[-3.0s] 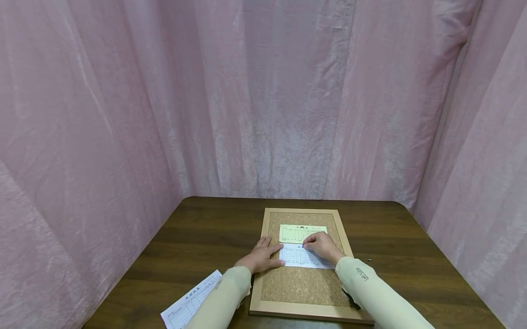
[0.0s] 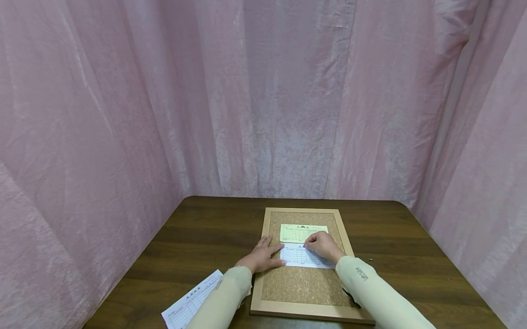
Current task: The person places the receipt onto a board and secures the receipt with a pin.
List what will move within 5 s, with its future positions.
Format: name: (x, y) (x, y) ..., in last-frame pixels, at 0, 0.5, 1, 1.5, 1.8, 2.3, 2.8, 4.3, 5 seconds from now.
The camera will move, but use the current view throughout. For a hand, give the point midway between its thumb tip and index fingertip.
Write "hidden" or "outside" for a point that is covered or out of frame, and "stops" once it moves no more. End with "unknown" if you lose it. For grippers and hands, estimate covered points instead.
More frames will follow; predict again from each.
right hand: (302, 246) (303, 245) (303, 245) (303, 246) (303, 245) (304, 247) (310, 249) (323, 254) (325, 252)

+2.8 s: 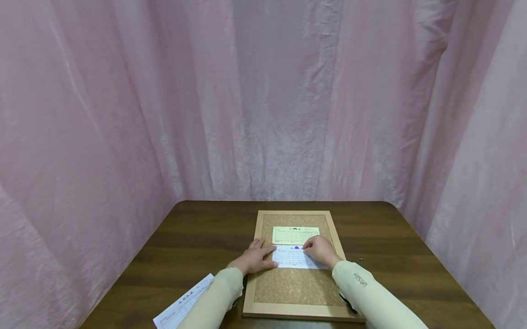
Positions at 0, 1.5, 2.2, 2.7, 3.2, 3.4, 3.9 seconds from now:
left hand: (274, 255) (259, 253) unknown
right hand: (302, 250) (314, 255) stops

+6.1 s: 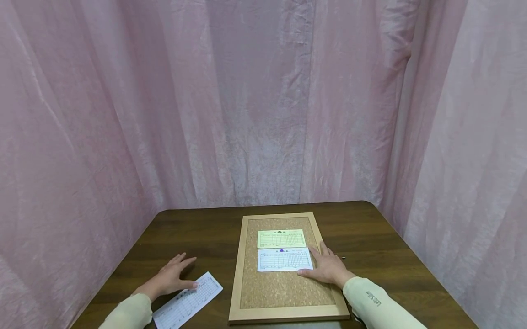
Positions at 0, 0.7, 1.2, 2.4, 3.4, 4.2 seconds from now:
white paper receipt: (188, 302) (187, 302) (188, 302) (185, 291) (182, 288) (184, 285)
left hand: (195, 271) (171, 284) (168, 292) (162, 296) (159, 295) (159, 292)

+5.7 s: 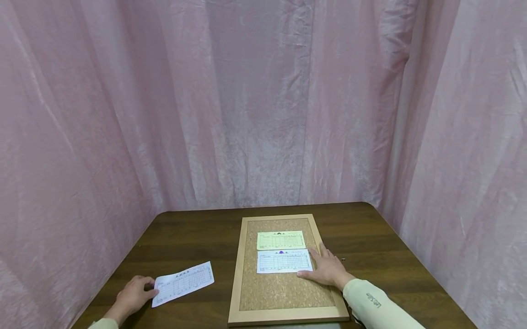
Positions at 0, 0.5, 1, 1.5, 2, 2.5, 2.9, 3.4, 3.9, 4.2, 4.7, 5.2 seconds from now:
white paper receipt: (183, 283) (181, 285) (190, 263) (198, 251) (209, 244) (222, 242) (234, 243) (249, 247) (265, 259) (272, 265) (281, 274) (283, 281)
left hand: (157, 289) (156, 275) (162, 262) (170, 253) (183, 247) (195, 244) (208, 243) (222, 247) (238, 256) (244, 262) (253, 270) (255, 276)

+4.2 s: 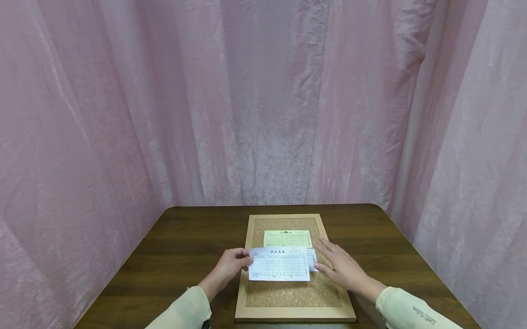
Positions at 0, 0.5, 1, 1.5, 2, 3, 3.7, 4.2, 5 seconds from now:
white paper receipt: (278, 263) (288, 273) (290, 279) (290, 283) (290, 285) stops
left hand: (251, 259) (259, 267) (261, 273) (262, 276) (262, 277) (262, 281) unknown
right hand: (311, 253) (312, 261) (308, 275) (308, 288) (308, 291) (308, 290) (308, 291) (312, 292) (323, 283)

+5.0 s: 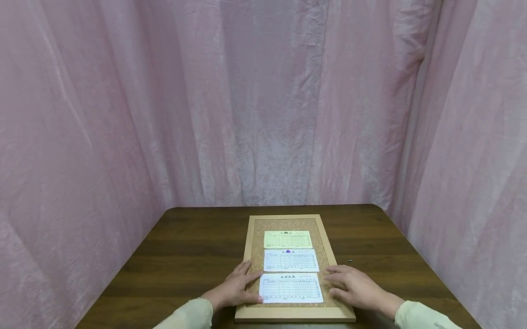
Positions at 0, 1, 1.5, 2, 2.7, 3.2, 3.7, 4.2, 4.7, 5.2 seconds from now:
right hand: (323, 284) (342, 255) (350, 248) (351, 249) (352, 254) (348, 261) stops

